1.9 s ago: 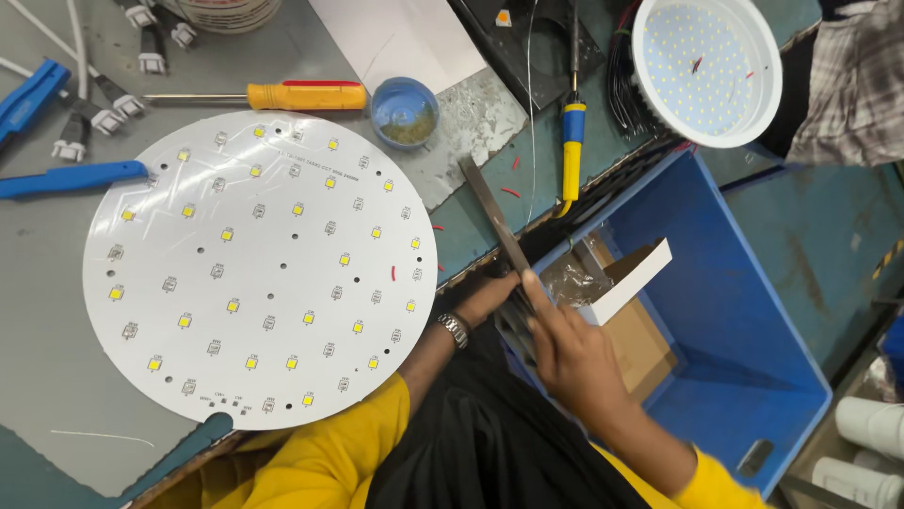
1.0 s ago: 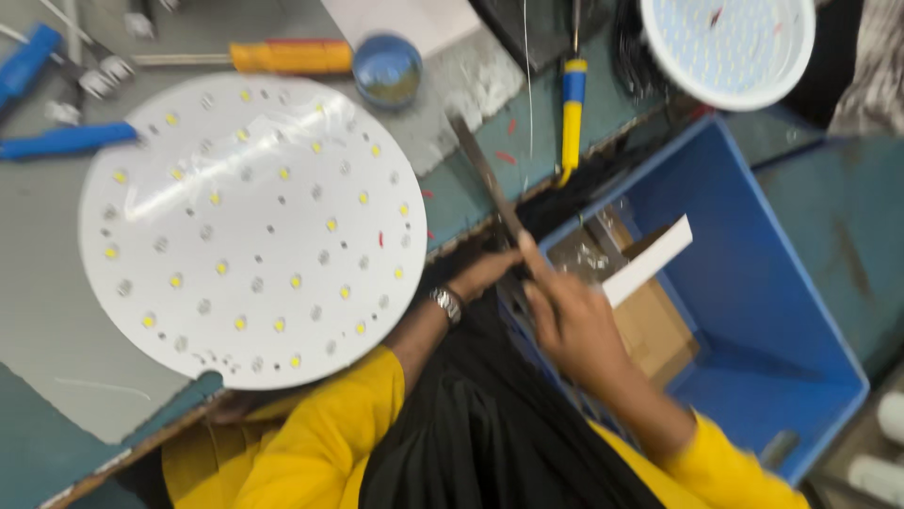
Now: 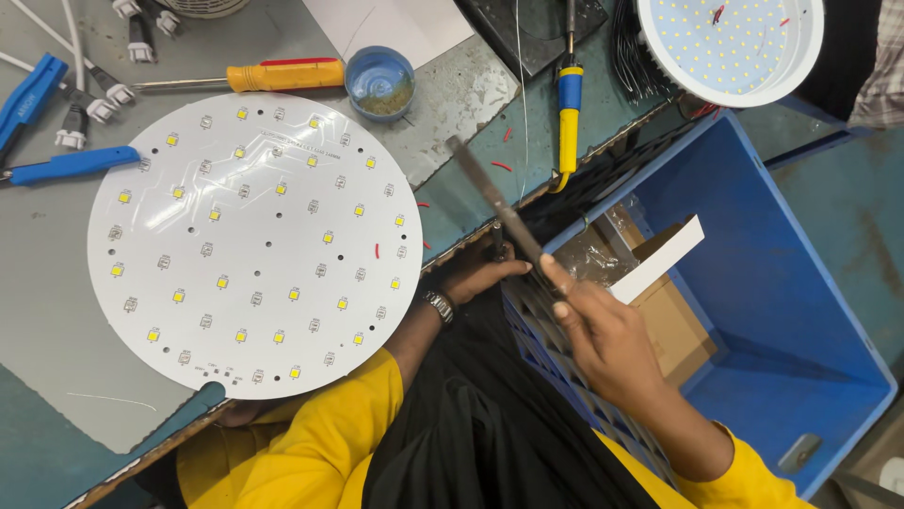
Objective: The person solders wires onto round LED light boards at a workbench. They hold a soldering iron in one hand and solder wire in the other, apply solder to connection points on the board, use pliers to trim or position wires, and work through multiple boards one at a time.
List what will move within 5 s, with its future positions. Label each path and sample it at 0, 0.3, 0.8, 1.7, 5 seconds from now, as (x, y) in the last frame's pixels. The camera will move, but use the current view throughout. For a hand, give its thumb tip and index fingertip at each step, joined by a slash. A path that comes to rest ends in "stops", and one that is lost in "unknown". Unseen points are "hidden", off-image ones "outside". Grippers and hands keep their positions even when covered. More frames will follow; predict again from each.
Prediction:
flat metal file: (499, 206) (462, 189) (478, 199) (461, 170) hidden
left hand: (524, 269)/(505, 269) (530, 255)/(523, 256) (526, 256)/(516, 249) (525, 258)/(515, 263) (307, 245)/(325, 247)
right hand: (558, 307)/(550, 267) (531, 292)/(514, 241) (534, 293)/(518, 240) (524, 288)/(513, 238) unknown

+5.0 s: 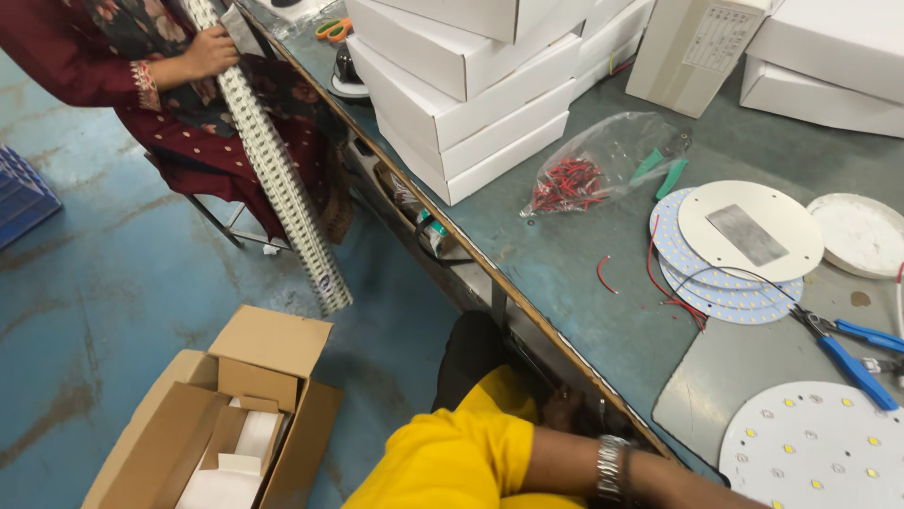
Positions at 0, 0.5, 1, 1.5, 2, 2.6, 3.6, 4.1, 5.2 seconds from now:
blue-handled soldering iron: hidden hidden hidden outside outside outside outside outside (682, 467)
left hand: outside (752, 504)/(742, 503) (678, 470)/(708, 453) (652, 410)/(666, 395) (654, 425)/(676, 400) (639, 459)/(653, 449) (629, 452)/(627, 431) (603, 435)/(619, 433) (598, 429)/(606, 423)

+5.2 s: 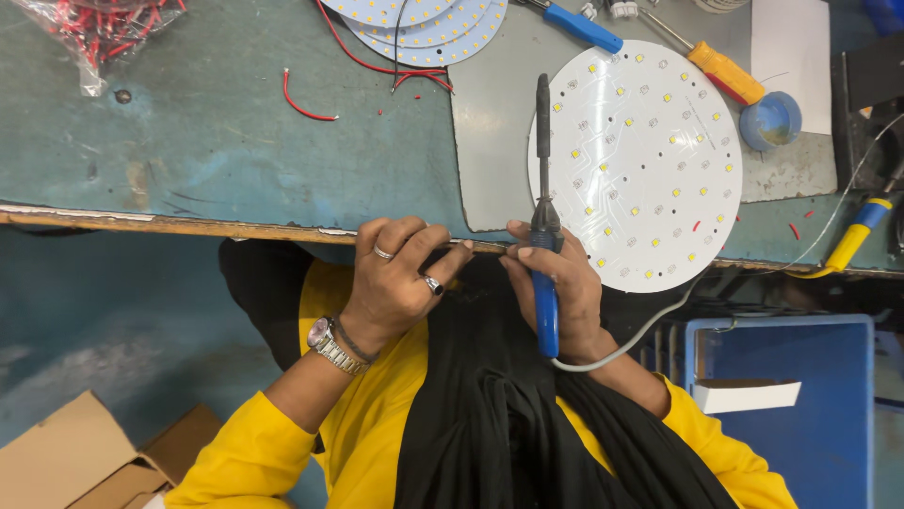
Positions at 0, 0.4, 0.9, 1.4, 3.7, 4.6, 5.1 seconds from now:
blue-handled soldering iron: (545, 229) (542, 227) (604, 229) (723, 233) outside outside (896, 199)
small blue flux cup: (770, 122) (770, 122) (770, 122) (770, 122) (827, 156) (790, 195) (765, 197)
short piece of solder wire: hidden hidden (519, 261) (625, 267) hidden hidden hidden
left hand: (462, 256)/(465, 247) (456, 256)/(459, 249) (492, 268)/(498, 243) (614, 261)/(619, 251) unknown
right hand: (503, 257)/(529, 249) (504, 255)/(521, 244) (538, 278)/(587, 244) (625, 281)/(715, 247) (794, 177)/outside (756, 217)/outside (735, 221)/(878, 207)

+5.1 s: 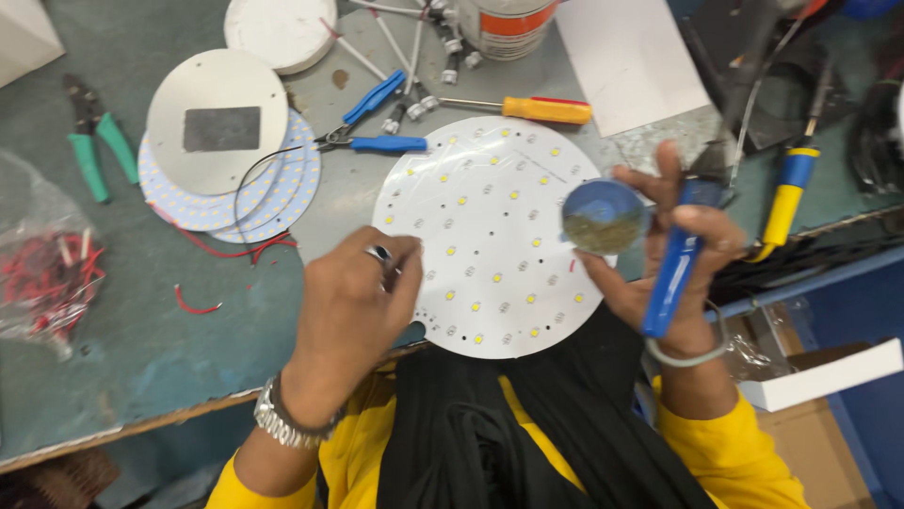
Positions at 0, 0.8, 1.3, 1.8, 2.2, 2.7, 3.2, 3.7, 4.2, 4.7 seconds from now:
blue-handled soldering iron: (702, 191) (627, 215) (625, 218) (628, 215) (640, 211) (666, 205) (672, 211) (661, 212) (674, 207) (660, 213)
small blue flux cup: (603, 218) (556, 243) (553, 245) (556, 242) (564, 241) (568, 249) (571, 254) (566, 255) (577, 249) (570, 257)
short piece of solder wire: hidden hidden hidden hidden (532, 284) (510, 256) (506, 251) (510, 262) (499, 281) (510, 282)
left hand: (414, 257)/(412, 249) (494, 312)/(490, 312) (493, 323)/(493, 319) (507, 325)/(504, 327) (503, 328)/(506, 318) (486, 265)/(487, 274) (476, 262)/(476, 266) (482, 279)/(480, 274) (471, 306)/(461, 306) (477, 312)/(484, 301)
right hand: (577, 255)/(668, 216) (540, 274)/(594, 260) (535, 274)/(592, 262) (538, 273)/(597, 259) (544, 271)/(608, 254) (548, 282)/(632, 250) (553, 288)/(644, 253) (548, 291)/(633, 250) (557, 287)/(649, 239) (553, 292)/(635, 244)

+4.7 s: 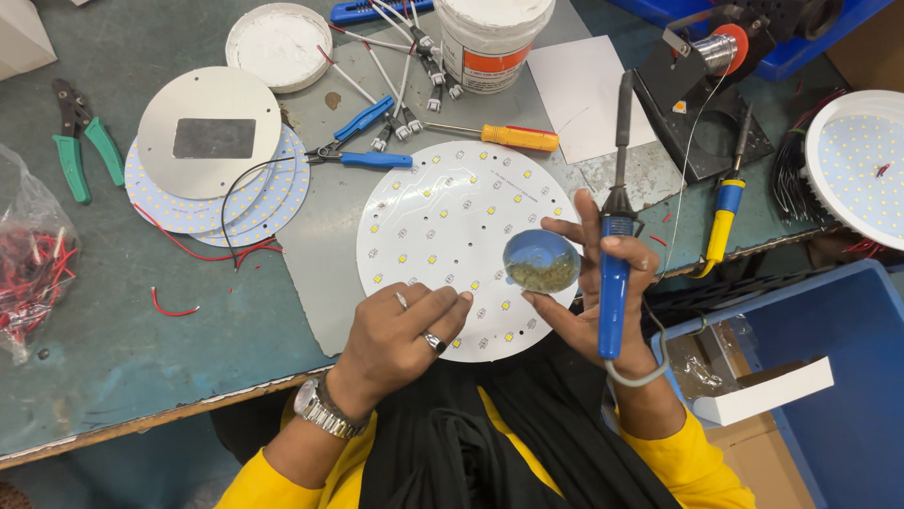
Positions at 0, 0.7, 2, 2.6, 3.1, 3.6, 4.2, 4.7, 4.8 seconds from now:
blue-handled soldering iron: (617, 223) (685, 211) (700, 188) (727, 144) (724, 176) (719, 171) (717, 167) (749, 182) (742, 180)
small blue flux cup: (541, 262) (624, 213) (606, 207) stops
short piece of solder wire: (487, 283) hidden hidden (377, 249) stops
left hand: (457, 310)/(464, 299) (402, 353)/(395, 353) (366, 273)/(358, 268) (355, 270)/(347, 268) (355, 265)/(342, 264) (357, 262)/(344, 267) (357, 264)/(344, 267) (353, 268)/(348, 261) (354, 270)/(350, 262)
right hand: (526, 296)/(597, 248) (599, 235)/(674, 206) (740, 172)/(716, 178) (718, 123)/(717, 134) (704, 163)/(706, 170) (701, 156)/(703, 163) (705, 155)/(708, 158) (789, 159)/(763, 169) (779, 159)/(756, 166)

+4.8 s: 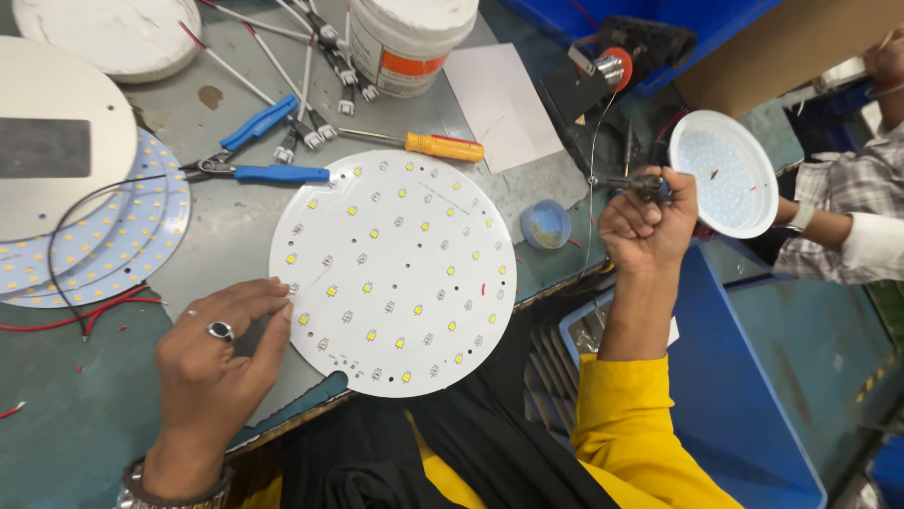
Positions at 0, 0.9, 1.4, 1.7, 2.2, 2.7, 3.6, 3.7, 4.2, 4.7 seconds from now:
blue-handled soldering iron: (646, 187) (511, 212) (487, 260) (473, 282) (464, 286) (462, 284) (473, 265) (473, 265) (467, 269) (473, 260)
short piece of solder wire: (311, 276) (318, 269) (321, 266) stops
left hand: (286, 311)/(280, 302) (293, 288)/(281, 284) (302, 289)/(292, 289) stops
right hand: (671, 169)/(657, 176) (525, 198)/(532, 206) (459, 253)/(474, 245) (445, 275)/(452, 268) (433, 281)/(440, 272) (427, 280)/(434, 273) (439, 261)/(449, 253) (437, 262)/(447, 256) (433, 266)/(444, 259) (436, 257)/(446, 247)

